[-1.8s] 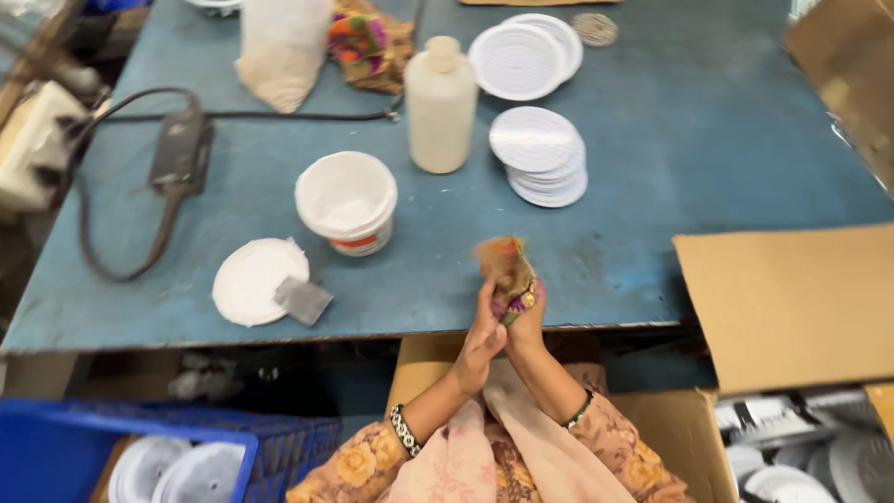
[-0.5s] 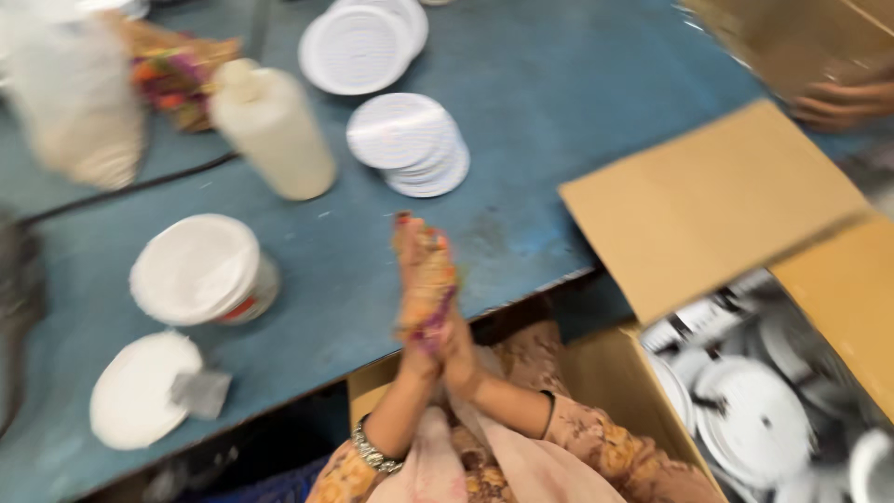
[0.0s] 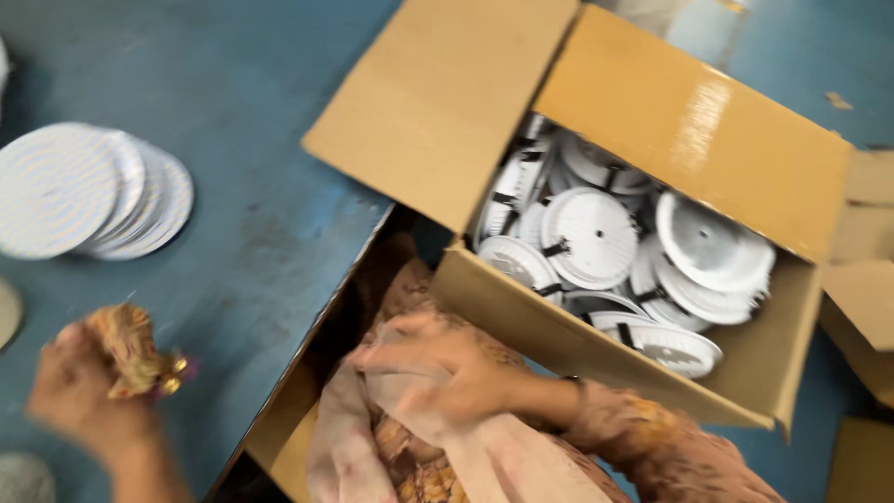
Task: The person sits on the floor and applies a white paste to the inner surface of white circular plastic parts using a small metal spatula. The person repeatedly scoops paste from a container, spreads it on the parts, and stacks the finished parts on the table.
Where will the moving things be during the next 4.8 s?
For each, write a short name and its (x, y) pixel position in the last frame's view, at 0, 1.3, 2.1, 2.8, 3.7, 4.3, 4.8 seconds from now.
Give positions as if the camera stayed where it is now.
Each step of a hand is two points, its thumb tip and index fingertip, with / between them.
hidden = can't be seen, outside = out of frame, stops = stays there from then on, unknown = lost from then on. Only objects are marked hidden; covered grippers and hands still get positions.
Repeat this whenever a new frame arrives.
orange patterned cloth rag: (133, 349) (108, 403) stops
white round plastic housing: (714, 243) (670, 234) (262, 399) (293, 358) (303, 356) (292, 346) (286, 348)
left hand: (92, 340)/(110, 342) (276, 349)/(270, 330) (209, 395)/(242, 335) (209, 396)/(241, 333) (217, 384)/(261, 336) (191, 396)/(262, 333) (187, 406)/(252, 336)
right hand: (419, 396)/(381, 358) (669, 273)/(679, 247) (401, 391)/(342, 299) (402, 258)/(363, 262) (389, 244)/(360, 257) (389, 238)/(360, 248) (397, 250)/(362, 252)

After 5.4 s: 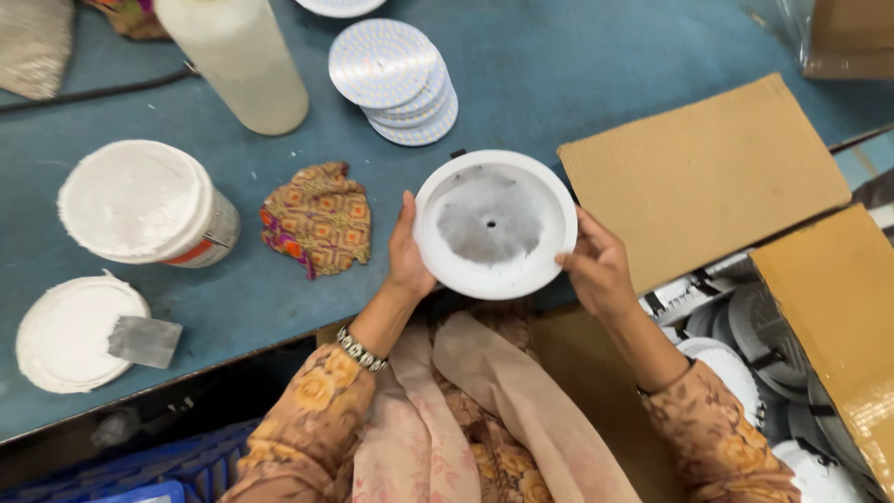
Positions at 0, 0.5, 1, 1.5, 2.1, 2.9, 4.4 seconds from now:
white round plastic housing: (494, 225) (488, 198) (490, 197) (488, 198) (491, 194) (487, 198) (506, 197)
white round plastic housing: (721, 374) (721, 374) (721, 374) (721, 374) (721, 374) (721, 374) (741, 375)
left hand: (404, 198)/(453, 188) (403, 172)/(448, 161) (408, 171)/(451, 163) (391, 171)/(449, 163) (392, 170)/(451, 162) (393, 167)/(447, 160) (436, 183)/(440, 163)
right hand: (560, 260)/(556, 205) (553, 215)/(538, 179) (553, 210)/(537, 179) (560, 202)/(540, 179) (577, 187)/(549, 175) (545, 215)/(539, 181) (698, 418)/(723, 362)

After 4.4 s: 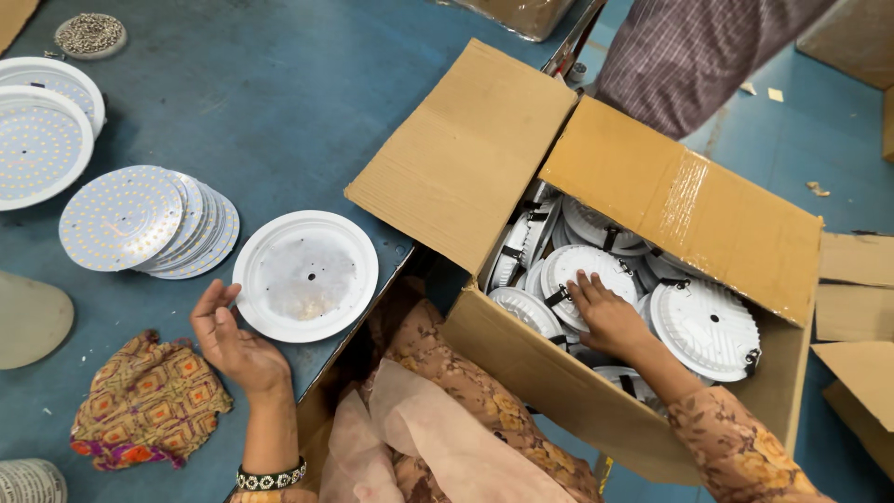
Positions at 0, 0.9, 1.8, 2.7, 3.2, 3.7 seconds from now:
white round plastic housing: (588, 285) (268, 281) (274, 288) (294, 292) (311, 284) (285, 229)
open cardboard box: (615, 272) (615, 272) (615, 272) (615, 272) (616, 251) (582, 238)
left hand: (221, 311)/(217, 288) (214, 360)/(218, 307) (179, 376)/(214, 311) (249, 325)/(210, 307) (357, 368)/(301, 331) (311, 286)/(301, 255)
right hand: (587, 335)/(575, 281) (346, 246)/(337, 222) (363, 227)/(329, 233) (359, 236)/(335, 234) (400, 249)/(384, 216) (427, 242)/(403, 213)

